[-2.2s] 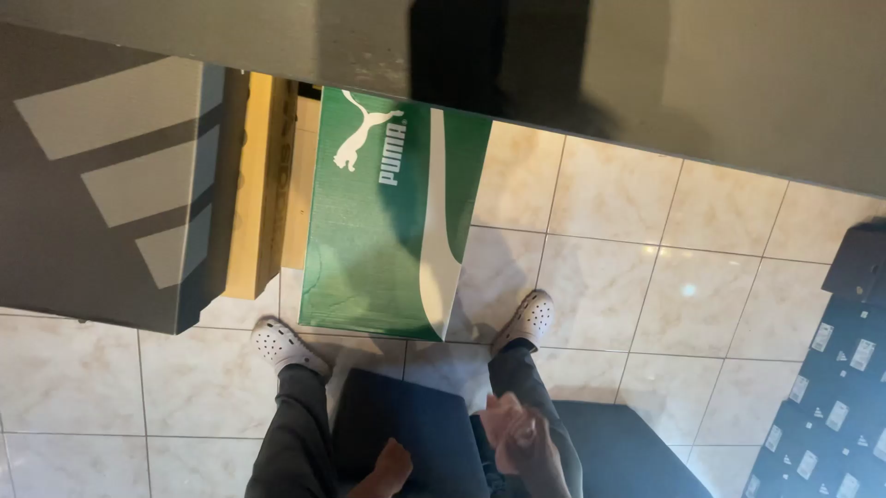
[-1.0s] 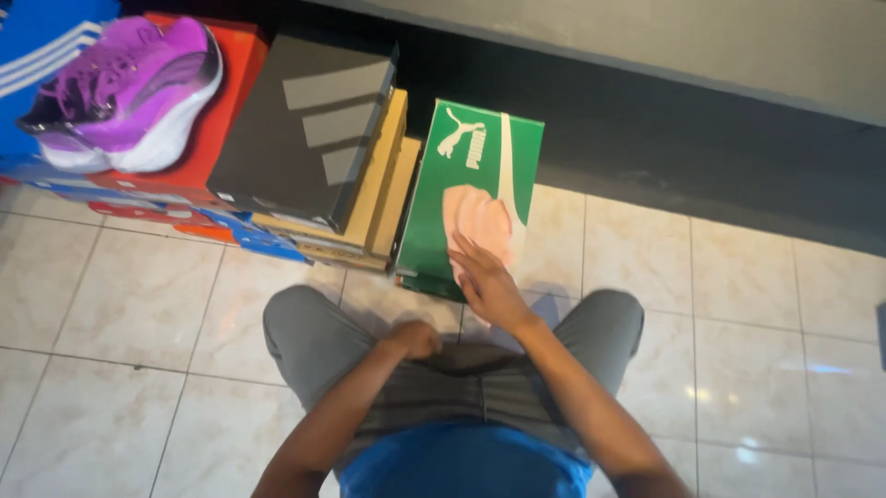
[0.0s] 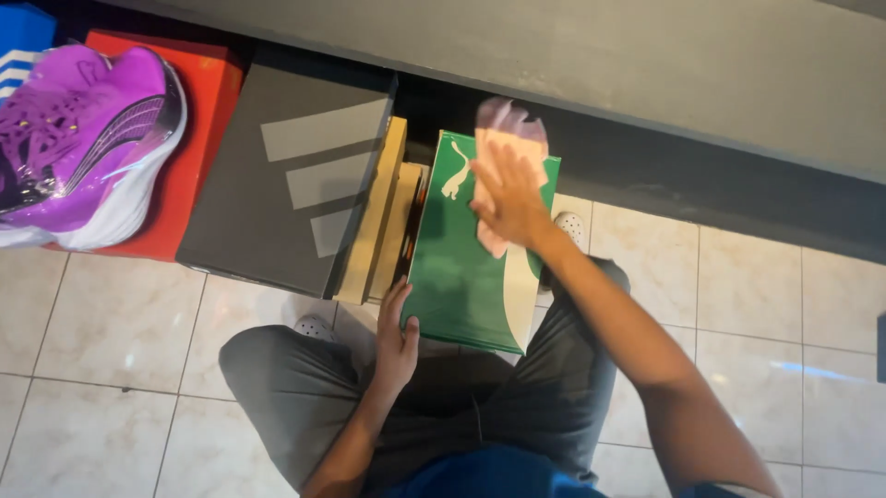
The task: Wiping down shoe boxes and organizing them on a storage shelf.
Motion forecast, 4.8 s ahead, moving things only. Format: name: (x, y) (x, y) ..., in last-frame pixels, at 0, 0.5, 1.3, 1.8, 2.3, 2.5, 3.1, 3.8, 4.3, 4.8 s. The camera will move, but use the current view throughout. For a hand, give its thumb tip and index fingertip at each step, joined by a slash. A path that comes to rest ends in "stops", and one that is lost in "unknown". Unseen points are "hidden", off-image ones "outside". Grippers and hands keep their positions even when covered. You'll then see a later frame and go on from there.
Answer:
pink cloth: (509, 163) (450, 270) (533, 309) (528, 279) (464, 290) (440, 199) (468, 281) (432, 260) (515, 191) (523, 179)
left hand: (411, 316)/(412, 283) (404, 304)/(403, 272) (435, 284)/(415, 244) (431, 284)/(413, 242) (415, 275)/(409, 240) (416, 273)/(410, 242) (413, 270)/(408, 240) (404, 272)/(402, 250) (424, 272)/(412, 241) (424, 272)/(416, 241)
right hand: (472, 202)/(474, 159) (426, 318)/(419, 275) (521, 287)/(543, 264) (523, 244)/(539, 232) (446, 349)/(438, 307) (421, 252)/(417, 207) (455, 341)/(454, 295) (422, 301)/(409, 260) (498, 216)/(509, 176) (512, 185)/(543, 152)

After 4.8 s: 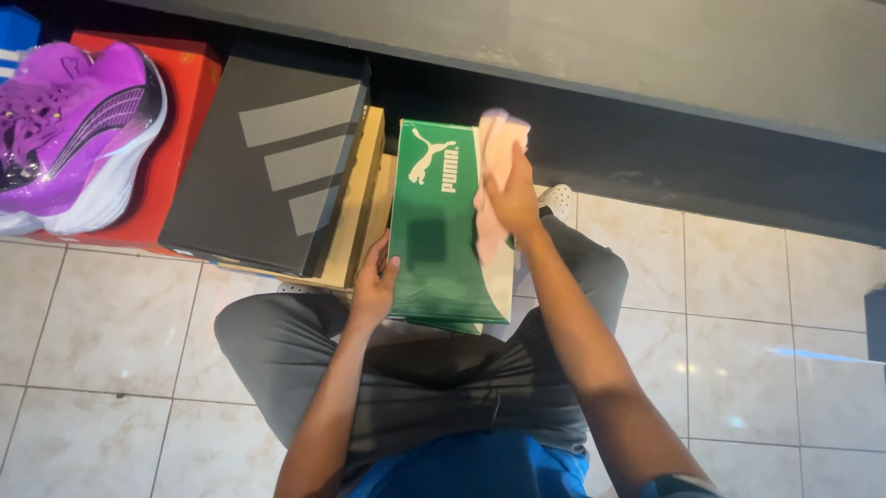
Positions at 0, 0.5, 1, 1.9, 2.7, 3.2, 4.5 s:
green Puma shoe box: (451, 224) (459, 231) (446, 219) (481, 243) (478, 233) (482, 246) (461, 246)
pink cloth: (497, 173) (509, 293) (458, 143) (569, 294) (559, 297) (560, 235) (509, 288)
left hand: (398, 260)/(390, 231) (399, 268)/(393, 240) (398, 307)/(377, 282) (415, 219)/(407, 181) (421, 234)/(425, 202) (459, 327)/(433, 299) (418, 245)/(398, 219)
right hand: (486, 178)/(515, 147) (486, 307)/(506, 280) (438, 155)/(452, 138) (565, 268)/(575, 273) (571, 254)/(573, 263) (552, 190)/(573, 219) (507, 213)/(521, 225)

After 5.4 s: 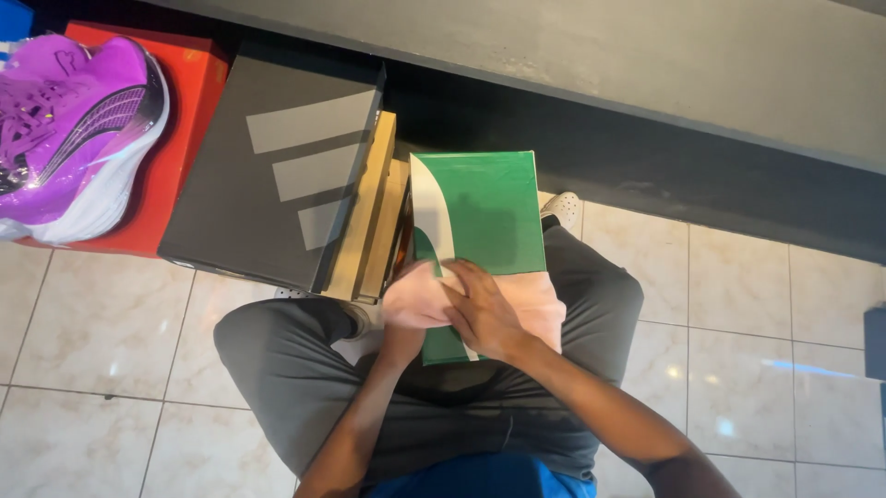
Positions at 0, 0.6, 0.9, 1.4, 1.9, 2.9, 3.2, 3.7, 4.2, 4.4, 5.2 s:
pink cloth: (473, 299) (499, 148) (544, 211) (475, 251) (483, 244) (494, 189) (471, 295) (511, 233) (483, 331) (441, 250) (495, 278)
left hand: (426, 296)/(413, 272) (428, 290)/(411, 262) (426, 291)/(410, 266) (424, 291)/(412, 272) (425, 290)/(411, 262) (424, 290)/(413, 264) (422, 291)/(412, 265) (423, 295)/(413, 268) (406, 301)/(409, 278) (418, 308)/(410, 283) (421, 333)/(408, 297)
right hand: (449, 310)/(444, 293) (488, 171)/(495, 165) (561, 214)/(556, 203) (441, 278)/(425, 246) (453, 279)/(435, 282) (459, 201)/(470, 155) (471, 311)/(456, 272) (503, 178)/(524, 176) (468, 355)/(464, 329) (411, 256)/(409, 225) (487, 289)/(484, 275)

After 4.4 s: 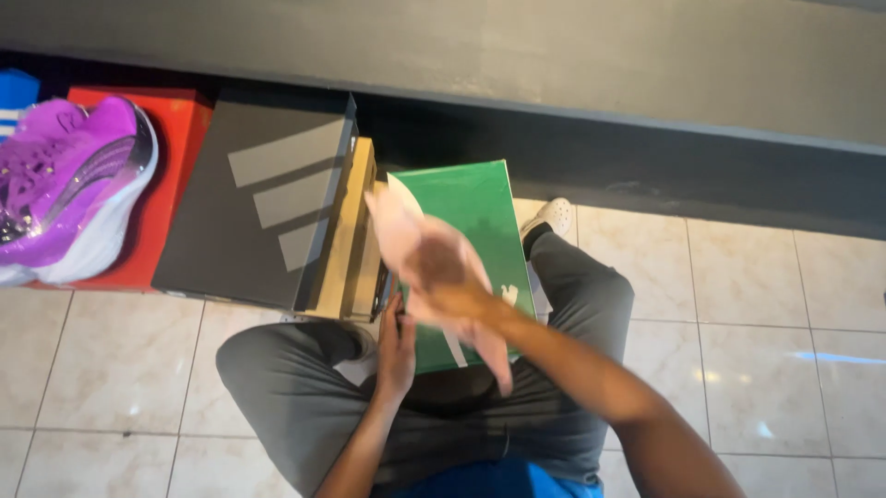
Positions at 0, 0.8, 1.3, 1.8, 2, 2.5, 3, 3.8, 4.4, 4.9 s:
green Puma shoe box: (460, 266) (459, 264) (520, 287) (518, 279) (504, 284) (499, 298) (484, 266) (460, 288) (471, 282) (475, 281)
pink cloth: (432, 263) (482, 287) (692, 281) (682, 208) (609, 242) (650, 317) (605, 390) (602, 399) (410, 302) (430, 341)
left hand: (410, 319)/(402, 295) (410, 341)/(398, 307) (554, 459)/(581, 416) (443, 371)/(408, 340) (446, 357)/(395, 340) (405, 293)/(368, 261) (389, 214)/(381, 179) (371, 299)/(358, 261) (360, 332)/(365, 318) (358, 340)/(364, 324)
right hand: (402, 269)/(400, 239) (475, 298)/(472, 284) (723, 294)/(697, 286) (688, 207)/(671, 208) (599, 213)/(609, 199) (620, 285)/(634, 289) (594, 357)/(610, 362) (600, 386)/(591, 385) (397, 330)/(390, 319) (425, 328)/(422, 317)

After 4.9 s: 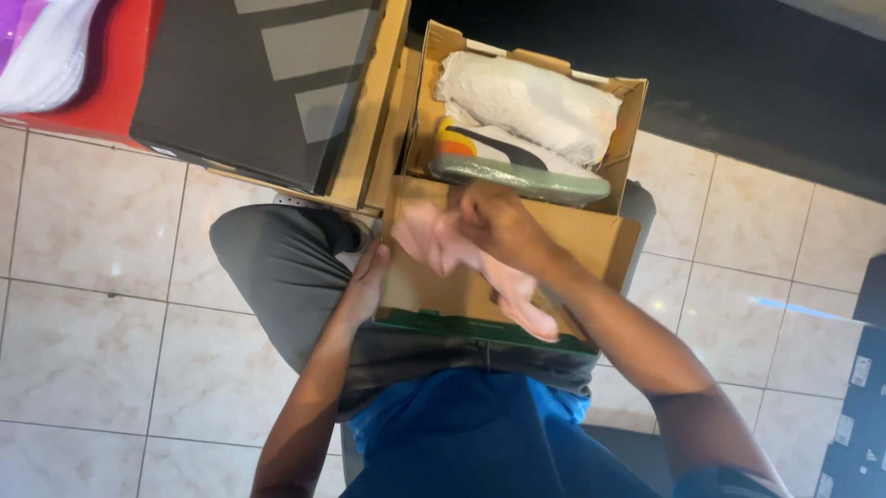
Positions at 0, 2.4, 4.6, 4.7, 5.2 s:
pink cloth: (464, 256) (431, 256) (444, 284) (453, 280) (453, 280)
left hand: (382, 247)/(388, 230) (379, 264)/(391, 246) (377, 268)/(385, 251) stops
right hand: (460, 241)/(458, 229) (403, 248)/(395, 228) (470, 274)/(456, 248) (502, 241)/(499, 229) (523, 241)/(509, 217)

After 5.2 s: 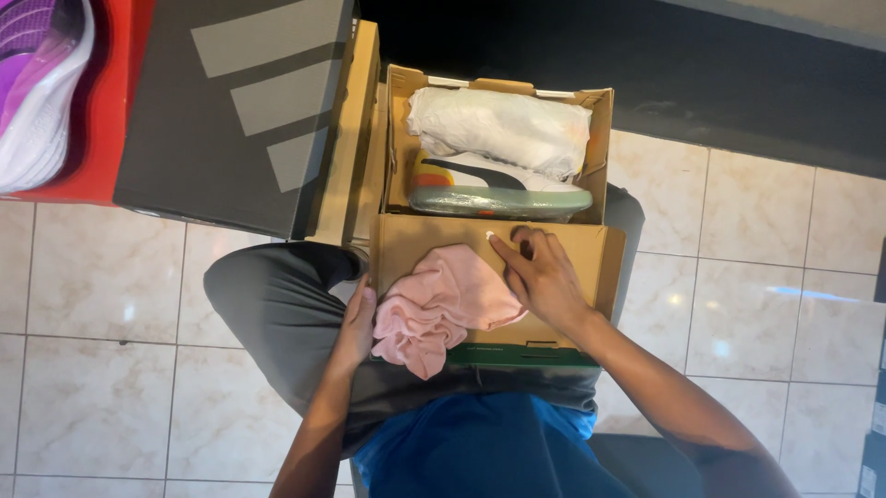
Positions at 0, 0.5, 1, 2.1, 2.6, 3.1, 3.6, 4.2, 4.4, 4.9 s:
green Puma shoe box: (496, 221) (487, 224) (488, 224) (492, 232) (494, 228) (494, 229) (501, 230) (495, 227) (494, 227) (480, 237)
pink cloth: (438, 304) (404, 320) (417, 281) (448, 363) (415, 309) (551, 325) (427, 324) (531, 290) (600, 352) (786, 396)
left hand: (365, 292)/(370, 275) (361, 296)/(372, 274) (364, 294)/(375, 271) (370, 302)/(374, 284) (372, 301)/(387, 279) (371, 298)/(378, 277) (373, 302)/(383, 282) (368, 297)/(378, 273) (366, 301)/(359, 260) (346, 294)/(362, 255)
right hand: (504, 263)/(489, 241) (388, 319)/(395, 286) (387, 332)/(374, 284) (450, 391)/(425, 352) (398, 334)/(385, 277) (553, 339)/(568, 287) (422, 347)/(397, 305) (527, 303)/(520, 257) (620, 365)/(612, 327) (774, 378)/(752, 368)

